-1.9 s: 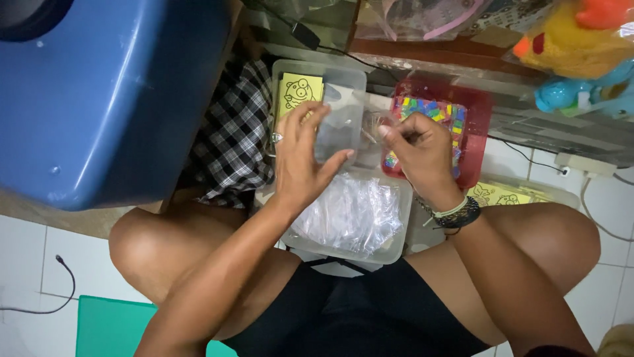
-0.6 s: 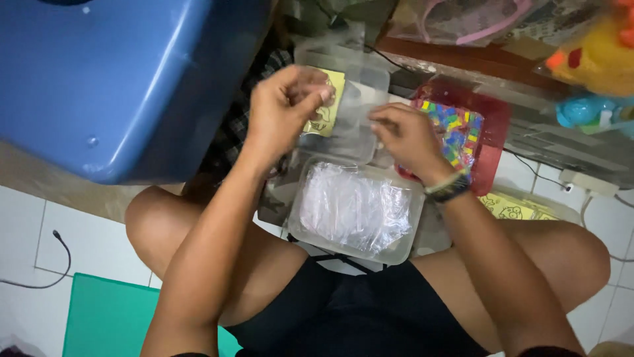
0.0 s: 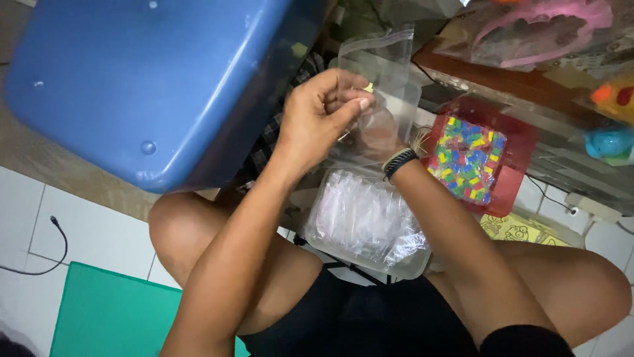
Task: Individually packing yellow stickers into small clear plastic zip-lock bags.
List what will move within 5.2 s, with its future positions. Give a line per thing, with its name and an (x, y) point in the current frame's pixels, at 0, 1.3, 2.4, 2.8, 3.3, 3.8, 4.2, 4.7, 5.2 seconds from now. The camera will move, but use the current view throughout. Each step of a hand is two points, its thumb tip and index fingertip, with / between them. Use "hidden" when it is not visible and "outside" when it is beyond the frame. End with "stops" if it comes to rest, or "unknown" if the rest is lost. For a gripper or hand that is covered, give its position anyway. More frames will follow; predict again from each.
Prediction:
clear zip-lock bag: (374, 79) (370, 80) (427, 155) (423, 157) (426, 155) (400, 174) (414, 145) (403, 131) (409, 135)
yellow fish sticker: (368, 91) (381, 117) (490, 163) (473, 166) (438, 170) (413, 185) (418, 158) (410, 147) (416, 151)
left hand: (363, 105)/(365, 89) (364, 99)/(362, 84) (411, 176)/(417, 167) (410, 174)/(417, 163) (412, 158)/(414, 147) (413, 153)/(416, 137) (402, 159)/(404, 144) (394, 143)/(394, 131) (398, 146)/(397, 137)
right hand: (336, 133)/(334, 107) (405, 118)/(405, 112) (497, 137)/(500, 129) (479, 134)/(476, 132) (455, 150)/(462, 137) (426, 173)/(421, 163) (474, 130)/(475, 128) (445, 174)/(444, 150) (515, 142)/(519, 131)

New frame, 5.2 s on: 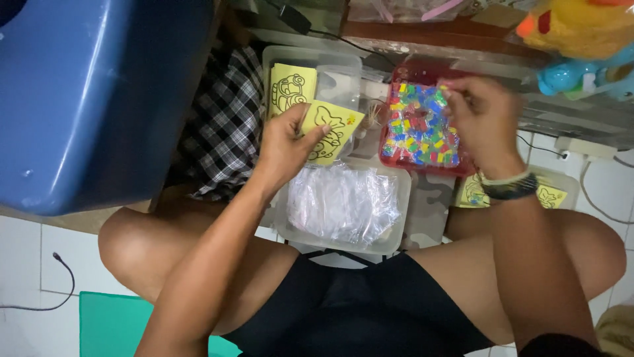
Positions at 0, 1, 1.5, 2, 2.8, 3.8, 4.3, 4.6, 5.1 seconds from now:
clear zip-lock bag: (333, 117) (349, 135) (345, 126) (315, 95) (320, 99) (348, 127) (350, 132) (346, 135) (345, 127)
yellow fish sticker: (329, 132) (347, 147) (342, 142) (315, 111) (319, 116) (344, 141) (348, 147) (343, 148) (341, 142)
strip of colourful packets: (444, 99) (364, 136) (350, 145) (325, 111) (326, 118) (347, 144) (351, 150) (353, 150) (350, 145)
wooden toothpick: hidden hidden hidden hidden (373, 114) (385, 100) (368, 120) hidden hidden
left hand: (325, 130)/(322, 122) (339, 151)/(337, 141) (343, 142)/(339, 129) (315, 113)/(311, 111) (318, 117)/(314, 118) (334, 142)/(339, 140) (336, 150)/(341, 146) (342, 151)/(343, 141) (339, 145)/(337, 135)
right hand: (447, 100)/(447, 88) (376, 119)/(372, 112) (374, 118)/(372, 114) (381, 136)/(374, 126) (372, 117)/(380, 115) (405, 86)/(410, 87) (376, 107)/(381, 106) (344, 123)/(351, 122) (366, 122)/(365, 117)

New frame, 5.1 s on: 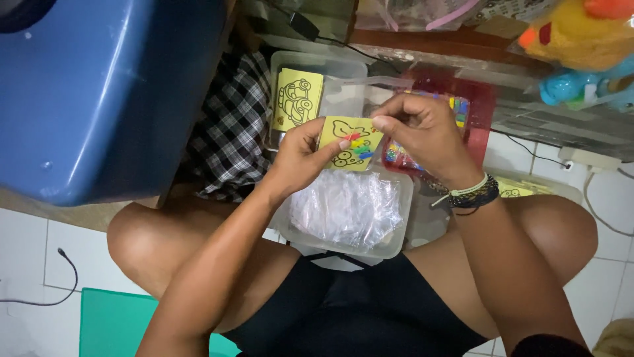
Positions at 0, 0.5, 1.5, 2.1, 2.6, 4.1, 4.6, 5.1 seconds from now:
clear zip-lock bag: (355, 129) (351, 143) (344, 135) (352, 132) (399, 100) (525, 217) hidden hidden
yellow fish sticker: (351, 144) (350, 147) (342, 141) (352, 135) (399, 101) (524, 215) hidden hidden
strip of colourful packets: (360, 147) (353, 153) (338, 161) (350, 157) (402, 130) hidden hidden hidden
left hand: (349, 147)/(347, 137) (335, 131)/(344, 124) (334, 126)/(339, 107) (327, 130)/(326, 125) (328, 150)/(332, 134) (318, 187)/(328, 163) (307, 195)/(321, 173) (321, 166)/(339, 105)
right hand: (376, 124)/(375, 120) (370, 126)/(367, 130) (364, 128)/(363, 106) (382, 110)/(386, 109) (432, 92)/(442, 88) (527, 220)/(535, 219) (598, 203)/(537, 181) (357, 156)/(359, 147)

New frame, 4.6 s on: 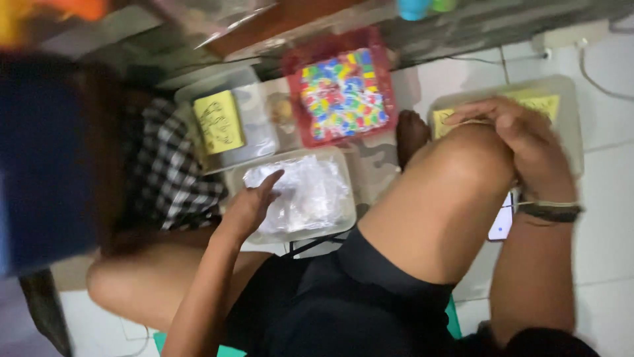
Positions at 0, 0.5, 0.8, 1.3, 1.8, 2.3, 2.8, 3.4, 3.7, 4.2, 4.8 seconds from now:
clear zip-lock bag: hidden (264, 161) (266, 149) (238, 138) (250, 117) (254, 130) (263, 131) (258, 137) (262, 138) (250, 147) (263, 160)
left hand: (272, 198)/(280, 174) (239, 173)/(224, 116) (260, 163)/(260, 129) (219, 125)/(222, 112) (211, 136)/(184, 105) (252, 153)/(254, 141) (257, 154)/(255, 141) (258, 154)/(256, 139) (258, 153)/(256, 138) (245, 146)/(250, 133) (270, 170)/(272, 147)
right hand: (506, 112)/(459, 108) (266, 153)/(266, 144) (260, 141)/(261, 136) (264, 164)/(262, 152) (278, 93)/(278, 88) (256, 105)/(259, 98) (262, 149)/(249, 115) (262, 129)/(252, 77) (261, 123)/(261, 114) (257, 178)/(237, 153) (253, 165)/(269, 157)

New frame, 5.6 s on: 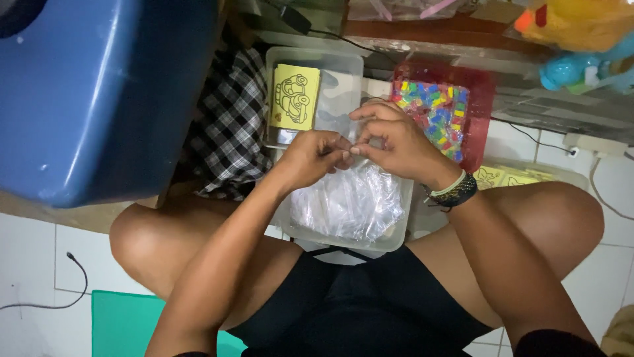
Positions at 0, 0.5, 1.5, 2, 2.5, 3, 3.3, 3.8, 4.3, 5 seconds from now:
clear zip-lock bag: (352, 149) (298, 73) (265, 60) (270, 58) (285, 72) (270, 50) (274, 55) (342, 118) (349, 135) (353, 127)
yellow car sticker: (294, 97) (294, 97) (294, 97) (304, 109) (355, 92) (295, 97) (310, 91) (444, 45) (386, 80) (360, 121)
left hand: (343, 155)/(351, 151) (298, 94)/(300, 88) (266, 83)/(270, 72) (270, 83)/(273, 71) (276, 90)/(280, 80) (274, 76)/(276, 67) (276, 81)/(281, 71) (333, 129)/(337, 127) (347, 140)/(352, 132) (349, 140)/(347, 140)
right hand: (357, 151)/(363, 148) (431, 101)/(434, 92) (317, 81)/(310, 80) (314, 105)/(310, 88) (384, 82)/(388, 84) (311, 91)/(309, 94) (335, 84)/(332, 82) (494, 56)/(511, 51) (431, 72)/(437, 69) (389, 99)/(390, 93)

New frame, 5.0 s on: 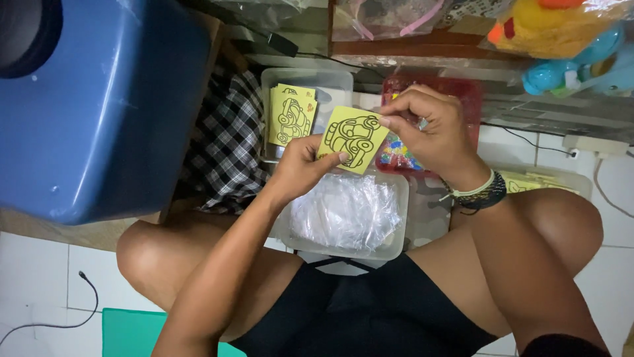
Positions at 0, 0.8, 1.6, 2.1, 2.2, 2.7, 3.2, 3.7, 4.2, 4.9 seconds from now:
clear zip-lock bag: (349, 144) (348, 144) (317, 113) (318, 113) (321, 116) (348, 135) (350, 142) (347, 141) (344, 132) (312, 110)
yellow car sticker: (354, 140) (346, 158) (340, 129) (332, 127) (328, 131) (361, 146) (359, 150) (343, 152) (341, 143) (256, 136)
strip of colourful packets: hidden hidden hidden hidden (434, 121) (401, 102) (367, 126) (363, 129) (349, 156) (328, 139)
left hand: (346, 157)/(344, 157) (341, 159)/(341, 146) (320, 130)/(310, 135) (318, 131)/(309, 134) (321, 133)/(314, 133) (338, 151)/(337, 144) (342, 157)/(344, 148) (342, 157)/(344, 149) (339, 148)/(337, 139) (310, 127)/(305, 125)
right hand: (379, 119)/(380, 113) (367, 134)/(365, 135) (421, 154)/(421, 126) (436, 129)/(433, 128) (438, 121)/(435, 119) (403, 109)/(401, 96) (370, 127)/(367, 123) (365, 127)/(364, 123) (375, 112)/(370, 95) (381, 137)/(372, 123)

